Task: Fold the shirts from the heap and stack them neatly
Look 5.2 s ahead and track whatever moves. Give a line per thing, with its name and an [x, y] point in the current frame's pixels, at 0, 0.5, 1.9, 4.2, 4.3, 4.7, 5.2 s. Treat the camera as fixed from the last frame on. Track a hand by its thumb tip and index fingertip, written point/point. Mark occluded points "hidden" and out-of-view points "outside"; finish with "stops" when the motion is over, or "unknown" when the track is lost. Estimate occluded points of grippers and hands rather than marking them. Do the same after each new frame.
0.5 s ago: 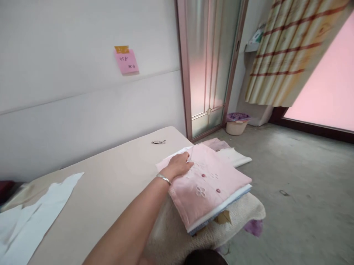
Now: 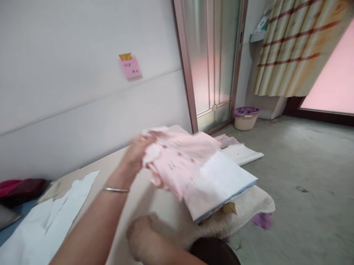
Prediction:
pink embroidered blouse: [178, 158] [67, 159] [88, 235] outside stops
white button-up shirt: [221, 180] [221, 180] [221, 180] [221, 180] [221, 180] [210, 178] [192, 174]
left hand: [158, 138]/[158, 136] [49, 164]/[50, 159] unknown
right hand: [132, 258]/[132, 243] [138, 248]/[138, 237] unknown

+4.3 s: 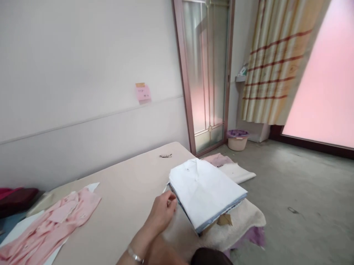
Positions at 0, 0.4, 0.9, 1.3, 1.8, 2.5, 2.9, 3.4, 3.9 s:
white button-up shirt: [206, 191] [206, 193] [188, 184] [136, 210] [146, 216] [152, 215] [135, 216] [94, 217] [105, 188]
left hand: [176, 199]/[176, 201] [202, 180]/[197, 179] [170, 175]/[173, 173] [99, 217]/[100, 214] outside outside outside unknown

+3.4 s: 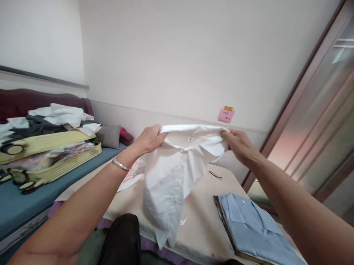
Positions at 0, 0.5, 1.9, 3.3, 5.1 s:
white button-up shirt: [174, 173] [190, 162] [131, 170] stops
light blue shirt: [256, 228] [256, 228] [256, 228] [256, 228] [194, 187]
left hand: [169, 130]/[164, 134] [175, 124]/[171, 122] [111, 190]/[115, 182] [176, 199]/[175, 202] [173, 205]/[174, 205]
right hand: [222, 133]/[223, 139] [242, 122]/[242, 134] unknown

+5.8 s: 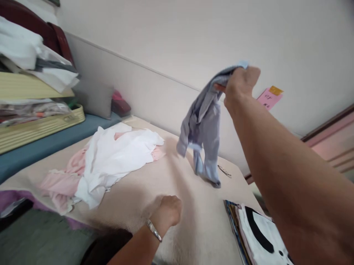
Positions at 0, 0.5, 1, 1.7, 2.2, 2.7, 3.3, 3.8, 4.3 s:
light blue shirt: [204, 125] [135, 146] [122, 150] stops
white shirt with black collar: [265, 239] [265, 239] [265, 239] [265, 239] [288, 262] [247, 224] [211, 191] [167, 121] [114, 150]
right hand: [226, 71]/[218, 75] [96, 163]/[103, 158] [191, 209]/[187, 206] [269, 223]/[263, 217] [289, 244]/[288, 243] unknown

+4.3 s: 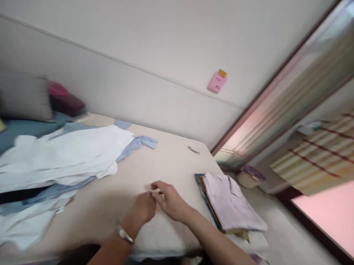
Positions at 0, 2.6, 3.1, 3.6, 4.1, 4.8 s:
pale lilac blouse: [232, 202] [161, 120] [96, 163] stops
right hand: [156, 196]/[151, 189] [144, 54]/[142, 69] [10, 257]/outside [215, 193]/[211, 192] [225, 184]/[221, 181] unknown

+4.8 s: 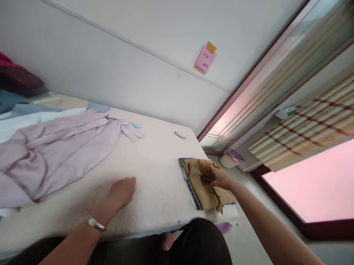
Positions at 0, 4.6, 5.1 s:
left hand: [132, 188]/[132, 186] [208, 168]/[203, 159] [203, 155]/[202, 156]

